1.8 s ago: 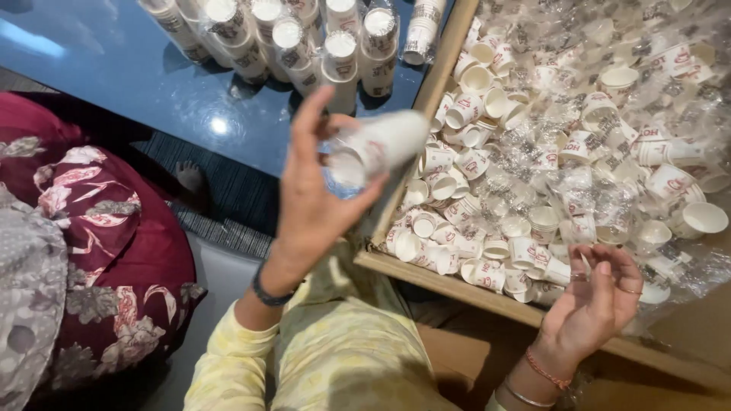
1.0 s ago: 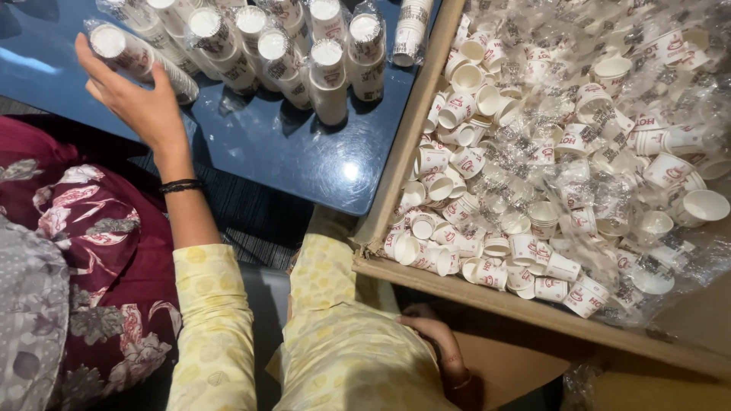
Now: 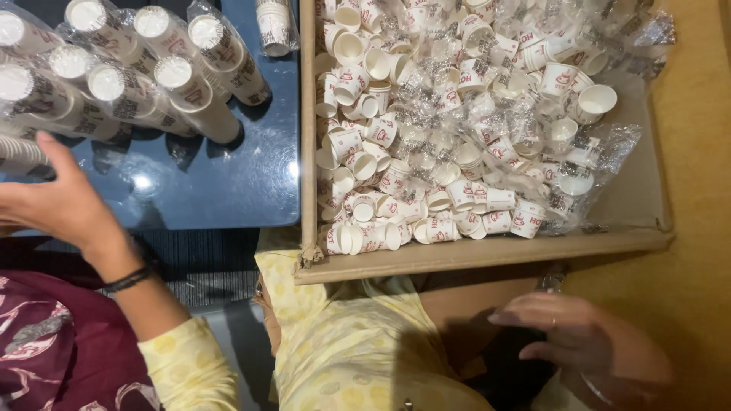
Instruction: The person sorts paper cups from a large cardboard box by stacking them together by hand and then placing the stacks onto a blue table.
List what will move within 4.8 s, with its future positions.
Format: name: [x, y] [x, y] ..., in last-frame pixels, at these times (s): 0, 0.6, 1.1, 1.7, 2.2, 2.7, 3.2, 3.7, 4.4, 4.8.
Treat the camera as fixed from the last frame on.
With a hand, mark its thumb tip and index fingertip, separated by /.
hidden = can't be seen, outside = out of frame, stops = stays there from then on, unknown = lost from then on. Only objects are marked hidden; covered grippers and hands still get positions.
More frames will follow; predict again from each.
plastic-wrapped stack of paper cups: [18, 156] [48, 171] stops
tall stack of nested paper cups: hidden hidden hidden [397, 154] [413, 168] [409, 180] [407, 168] [392, 189] stops
white paper cup with red print: hidden hidden [406, 124] [416, 128] [416, 166] hidden hidden hidden hidden hidden
white paper cup with red print: hidden [561, 85] [561, 85] [561, 85] [561, 85] [556, 78] [413, 162] hidden hidden hidden
left hand: [54, 155]/[1, 174] [394, 221]/[389, 200] [408, 168]/[372, 128] [406, 174]/[396, 110] [415, 194]/[425, 149] [407, 202]/[414, 162] [421, 185]/[424, 124] [387, 211]/[398, 173] [380, 209]/[406, 160] [389, 211]/[414, 134]
right hand: [516, 345]/[496, 310] [381, 106]/[381, 98] [424, 130]/[419, 126] [435, 140]/[430, 134] [436, 161]/[425, 155] [546, 84]/[557, 76] [422, 186]/[413, 179] [455, 179]/[460, 172] [465, 159]/[465, 156] [448, 147]/[449, 151]

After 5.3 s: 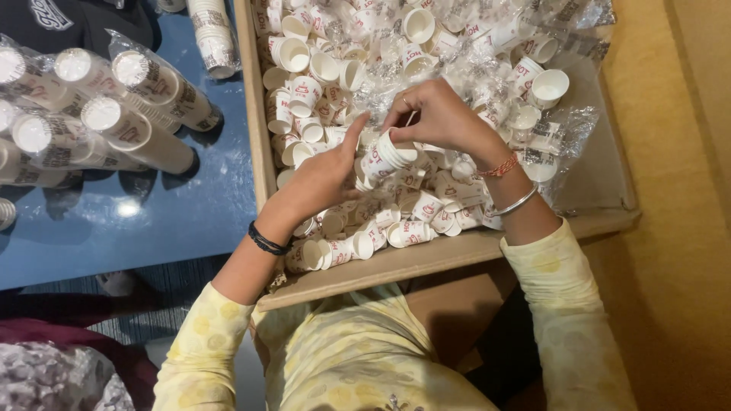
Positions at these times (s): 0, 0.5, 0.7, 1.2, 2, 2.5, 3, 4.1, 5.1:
tall stack of nested paper cups: [365, 171] [364, 170] [362, 170] [364, 169] [359, 165] [356, 138] [349, 142] [351, 144] [343, 145]
left hand: [356, 198]/[365, 115] [363, 194]/[369, 139] [363, 194]/[364, 138] [363, 197]/[370, 101] [364, 190]/[360, 92] [362, 172]/[361, 101] [351, 166]/[353, 117] [345, 177]/[351, 110] [335, 165]/[339, 114]
right hand: [391, 137]/[387, 129] [403, 132]/[392, 124] [405, 129]/[397, 123] [413, 126]/[400, 122] [382, 140]/[375, 132] [391, 106]/[404, 115] [363, 245]/[359, 235] [385, 92]/[393, 101] [363, 223]/[354, 211]

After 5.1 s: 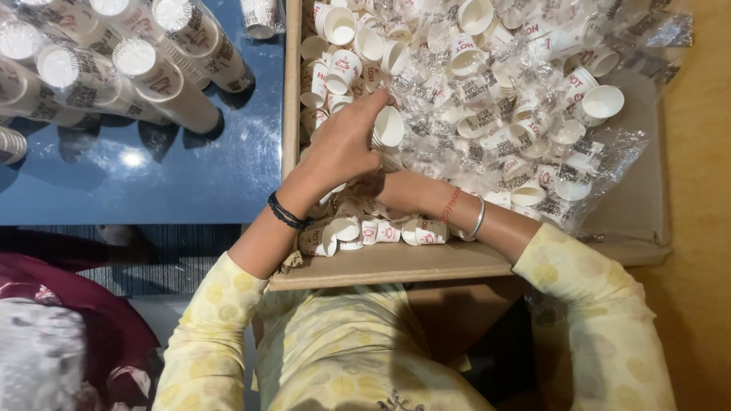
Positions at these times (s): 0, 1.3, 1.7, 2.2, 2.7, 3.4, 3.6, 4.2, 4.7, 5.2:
tall stack of nested paper cups: [384, 129] [395, 155] [392, 142] [393, 137] [397, 133] [404, 128] [404, 136] [397, 119] [402, 123] [388, 134]
few nested paper cups: hidden hidden [466, 87] [430, 102] [432, 106] hidden hidden hidden hidden hidden
left hand: [372, 149]/[385, 97] [380, 170]/[394, 136] [375, 159]/[385, 122] [390, 164]/[402, 71] [391, 165]/[412, 83] [396, 159]/[412, 88] [391, 162]/[419, 102] [388, 148]/[407, 70] [395, 156]/[409, 65] [379, 171]/[391, 96]
right hand: [386, 212]/[378, 199] [382, 187]/[374, 169] [473, 107]/[482, 90] [441, 123]/[444, 101] [427, 127]/[433, 88] [415, 142]/[409, 125] [407, 151]/[400, 129] [462, 92]/[482, 72] [451, 93]/[464, 76] [390, 139]/[379, 125]

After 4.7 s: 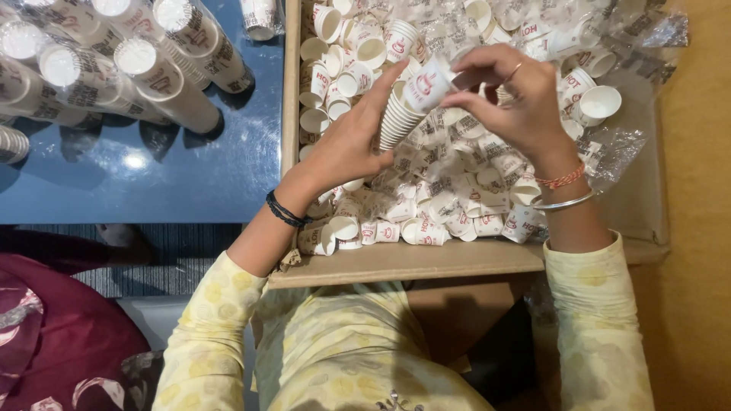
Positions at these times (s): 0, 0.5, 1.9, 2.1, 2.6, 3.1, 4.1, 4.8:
tall stack of nested paper cups: [397, 121] [383, 131] [368, 179] [367, 173] [368, 175] [371, 180] [375, 179] [375, 175]
white paper cup with red print: hidden hidden [400, 147] [387, 156] hidden hidden hidden hidden
short stack of paper cups: hidden hidden hidden hidden hidden hidden [431, 83] [427, 125]
left hand: [391, 154]/[405, 62] [375, 168]/[386, 93] [357, 209]/[369, 138] [357, 204]/[362, 130] [356, 208]/[373, 135] [357, 215]/[378, 141] [350, 212]/[386, 142] [357, 212]/[373, 131]
right hand: [446, 91]/[460, 74] [386, 137]/[375, 122] [400, 127]/[392, 120] [385, 137]/[380, 134] [378, 189]/[366, 180] [378, 192]/[365, 180] [439, 94]/[432, 76] [434, 108]/[431, 99]

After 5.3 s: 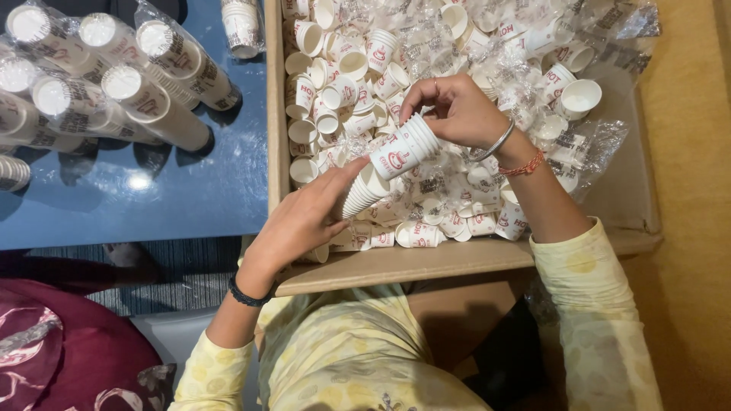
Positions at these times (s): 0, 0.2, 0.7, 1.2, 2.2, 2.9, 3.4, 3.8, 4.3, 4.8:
tall stack of nested paper cups: [363, 192] [362, 195] [365, 186] [367, 188] [373, 187] [371, 185] [443, 197] [553, 192] [592, 200] [587, 211]
short stack of paper cups: [404, 148] [401, 157] [412, 144] [406, 152] [422, 137] [389, 171] hidden hidden hidden hidden
clear printed plastic sleeve: hidden hidden hidden hidden hidden hidden hidden hidden [490, 158] [460, 163]
left hand: [348, 225]/[364, 154] [351, 224]/[365, 154] [347, 220]/[360, 155] [347, 223]/[369, 154] [353, 224]/[367, 157] [351, 224]/[360, 153] [409, 218]/[428, 157] [407, 195]/[411, 188] [443, 189]/[460, 171] unknown
right hand: [413, 126]/[404, 121] [415, 133]/[401, 129] [421, 122]/[413, 116] [412, 132]/[399, 130] [424, 123]/[417, 114] [415, 127]/[387, 107] [470, 195]/[423, 136] [605, 212]/[574, 164] [626, 238]/[627, 187] [621, 249]/[616, 198]

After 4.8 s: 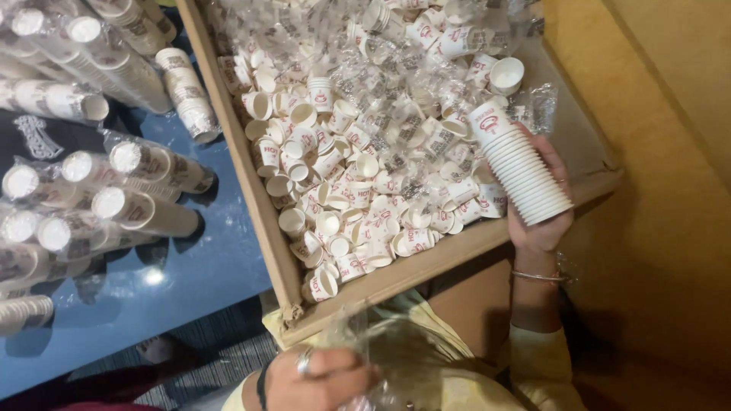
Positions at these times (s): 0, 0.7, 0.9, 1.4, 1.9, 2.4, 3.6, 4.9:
tall stack of nested paper cups: [520, 162] [467, 237] [455, 242] [431, 262] [422, 251] [399, 251] [420, 248] [425, 239]
clear printed plastic sleeve: [404, 164] [354, 187] [343, 165] [363, 182] [388, 185] [376, 188] [370, 158] [386, 157]
right hand: [558, 180]/[537, 142] [510, 218]/[478, 215] [497, 233]/[456, 225] [460, 245]/[427, 205] [446, 256]/[426, 204] [407, 249]/[389, 192] [440, 261]/[421, 223] [435, 241]/[420, 197]

